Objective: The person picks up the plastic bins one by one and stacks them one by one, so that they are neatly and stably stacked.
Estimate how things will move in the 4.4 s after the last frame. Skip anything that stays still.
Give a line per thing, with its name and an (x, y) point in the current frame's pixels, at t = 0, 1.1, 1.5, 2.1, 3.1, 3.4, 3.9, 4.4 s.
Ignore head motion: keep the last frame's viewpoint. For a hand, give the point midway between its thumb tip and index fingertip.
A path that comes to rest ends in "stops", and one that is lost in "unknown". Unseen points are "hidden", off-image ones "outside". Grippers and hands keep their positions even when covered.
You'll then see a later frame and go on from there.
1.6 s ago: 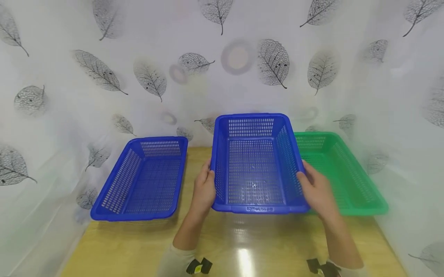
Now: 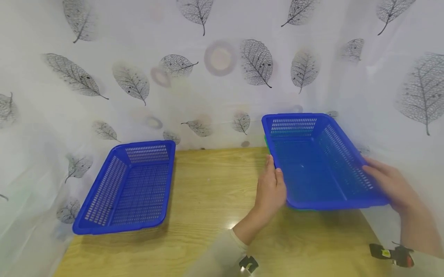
blue plastic basket: (314, 162) (315, 164) (314, 168) (312, 171) (305, 173) (302, 174) (295, 176) (289, 177)
right hand: (359, 161) (361, 165) (357, 167) (355, 169) (345, 172) (343, 173) (336, 176) (330, 177)

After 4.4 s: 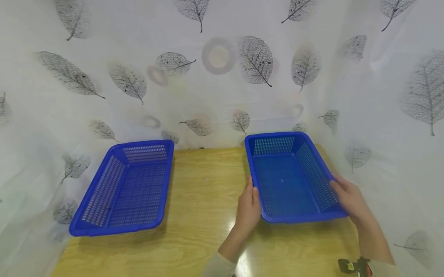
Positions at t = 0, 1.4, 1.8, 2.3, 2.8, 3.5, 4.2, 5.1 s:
blue plastic basket: (289, 178) (264, 180) (256, 181) (247, 181) (237, 182) stops
left hand: (252, 181) (225, 183) (216, 185) (207, 185) (196, 186) (183, 190) (154, 191) (81, 189)
right hand: (331, 178) (305, 180) (296, 181) (287, 181) (276, 182) (275, 180) (260, 173) (201, 178)

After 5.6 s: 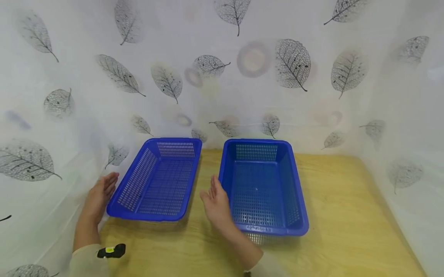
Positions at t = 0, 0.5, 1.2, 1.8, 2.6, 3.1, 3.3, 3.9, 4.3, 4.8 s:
blue plastic basket: (162, 178) (162, 178) (162, 178) (163, 178) (163, 178) (162, 177) (161, 176) (165, 167) (174, 161) (193, 156)
left hand: (109, 175) (111, 171) (125, 174) (127, 175) (128, 177) (127, 177) (124, 176) (125, 167) (132, 160) (149, 152)
right hand: (208, 182) (200, 178) (194, 179) (190, 179) (191, 180) (193, 177) (193, 176) (199, 165) (212, 159) (234, 153)

